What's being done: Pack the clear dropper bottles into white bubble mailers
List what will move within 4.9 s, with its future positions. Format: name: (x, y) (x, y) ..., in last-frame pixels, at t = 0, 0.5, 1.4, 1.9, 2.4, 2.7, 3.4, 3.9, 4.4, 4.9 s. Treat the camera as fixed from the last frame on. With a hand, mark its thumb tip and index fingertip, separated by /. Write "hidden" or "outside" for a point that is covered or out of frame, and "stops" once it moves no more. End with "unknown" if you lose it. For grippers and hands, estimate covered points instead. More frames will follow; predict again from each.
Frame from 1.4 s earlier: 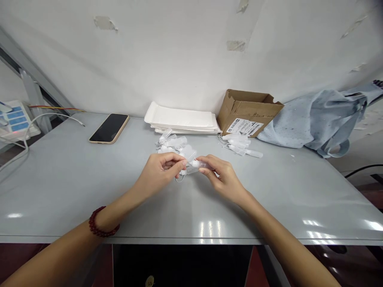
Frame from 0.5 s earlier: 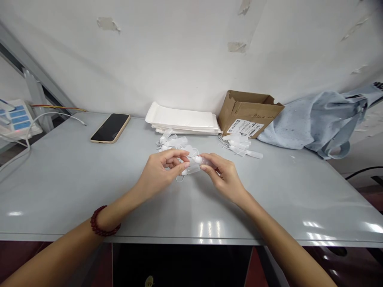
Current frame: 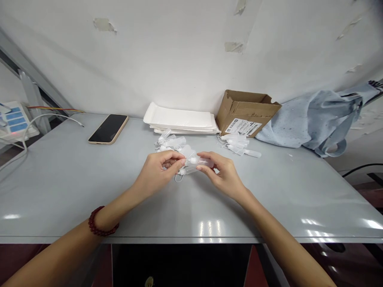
clear dropper bottle with white cap: (199, 160) (183, 147) (180, 146) hidden hidden hidden hidden hidden hidden hidden
clear dropper bottle with white cap: (252, 153) (243, 152) (230, 151) (206, 167) (205, 168) (205, 169) (203, 170) stops
left hand: (185, 161)/(185, 163) (169, 150)/(170, 154) (177, 153)/(172, 160) (189, 164)/(189, 160) (189, 165)/(188, 176) (190, 165)/(188, 177) (191, 168)/(188, 178) (192, 171)/(189, 180) (191, 172)/(187, 183) (191, 168)/(187, 179)
right hand: (198, 165)/(196, 156) (238, 148)/(239, 141) (227, 150)/(223, 151) (206, 167)/(197, 166) (205, 168)/(198, 165) (205, 168)/(198, 165) (202, 171)/(193, 168) (200, 174)/(193, 171) (199, 174)/(192, 172) (200, 172)/(192, 168)

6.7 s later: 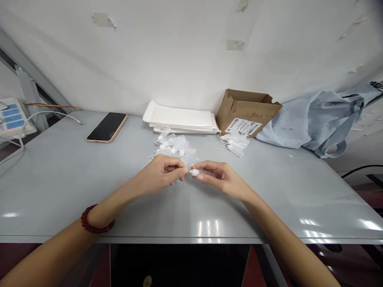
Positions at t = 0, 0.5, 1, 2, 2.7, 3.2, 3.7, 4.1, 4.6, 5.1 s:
clear dropper bottle with white cap: (199, 173) (175, 138) (169, 136) hidden hidden hidden hidden hidden hidden hidden
clear dropper bottle with white cap: hidden hidden (236, 149) (235, 149) (211, 168) (209, 173) (209, 171) (207, 172) stops
left hand: (188, 172)/(185, 181) (161, 140)/(162, 146) (157, 136)/(157, 142) (161, 141)/(161, 149) (180, 159)/(182, 151) (187, 167)/(188, 168) (183, 162)/(183, 163) (185, 164)/(188, 165) (187, 164)/(191, 167) (188, 165)/(190, 169)
right hand: (197, 177)/(190, 172) (228, 146)/(227, 144) (239, 149)/(239, 144) (229, 152)/(230, 153) (208, 164)/(204, 165) (206, 167)/(200, 170) (206, 167)/(201, 168) (203, 170)/(199, 169) (202, 173)/(197, 171) (202, 172)/(197, 172)

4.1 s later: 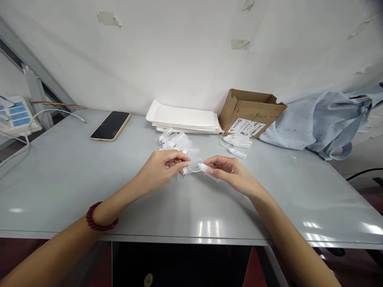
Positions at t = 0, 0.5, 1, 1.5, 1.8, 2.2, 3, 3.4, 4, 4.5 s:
clear dropper bottle with white cap: (209, 172) (207, 173) (207, 171) (206, 170) (205, 170) (204, 170) (204, 171) (204, 167) (203, 168) (202, 170)
left hand: (188, 163)/(190, 165) (190, 164)/(193, 167) (191, 164)/(193, 169) (191, 166)/(193, 170) (191, 166)/(193, 170) (191, 166)/(192, 170) (192, 168)/(193, 171) (190, 162)/(189, 167) (190, 166)/(189, 172) (191, 168)/(188, 175)
right hand: (206, 170)/(202, 169) (205, 173)/(199, 171) (205, 172)/(200, 172) (204, 169)/(201, 171) (205, 170)/(201, 171) (204, 171)/(199, 171) (205, 166)/(198, 177) (205, 166)/(198, 172) (204, 167)/(197, 174) (202, 169)/(194, 173)

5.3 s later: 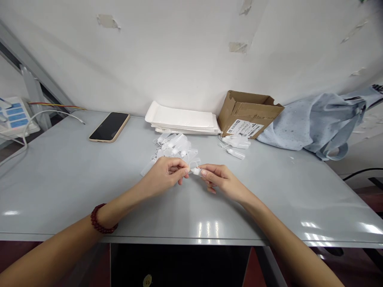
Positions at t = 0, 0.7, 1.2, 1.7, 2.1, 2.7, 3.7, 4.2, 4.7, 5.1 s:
clear dropper bottle with white cap: (200, 172) (199, 173) (199, 173) (200, 171) (201, 171) (196, 156) (187, 147) stops
clear dropper bottle with white cap: (236, 153) (236, 153) (236, 153) (236, 153) (236, 153) (236, 153) (234, 151) (235, 154) (210, 170) (209, 173)
left hand: (190, 171)/(188, 177) (192, 173)/(189, 179) (192, 174)/(190, 182) (193, 169)/(189, 181) (192, 170)/(189, 181) (180, 154)/(180, 162) (174, 151)/(173, 160) (175, 151)/(173, 161) (190, 167)/(192, 162) (188, 161)/(188, 172)
right hand: (200, 171)/(191, 175) (200, 172)/(190, 175) (199, 172)/(190, 176) (202, 168)/(194, 175) (202, 169)/(194, 175) (206, 162)/(202, 157) (237, 156)/(233, 149) (231, 157)/(229, 152) (214, 172)/(206, 168) (212, 176)/(206, 170)

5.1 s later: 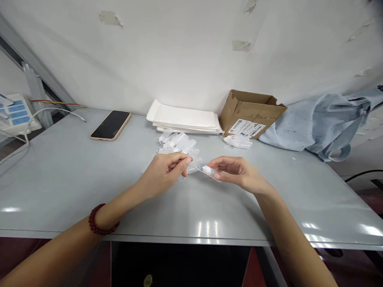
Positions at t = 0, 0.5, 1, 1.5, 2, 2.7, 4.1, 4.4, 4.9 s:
left hand: (190, 160)/(190, 171) (190, 163)/(188, 173) (193, 167)/(192, 176) (193, 166)/(192, 176) (194, 168)/(192, 178) (195, 167)/(195, 175) (193, 173)/(192, 183) stops
right hand: (214, 176)/(208, 169) (214, 178)/(207, 171) (213, 177)/(206, 171) (212, 177)/(206, 171) (213, 177)/(207, 171) (214, 170)/(208, 166) (210, 173)/(204, 170) (208, 174)/(203, 172) (206, 174)/(203, 173)

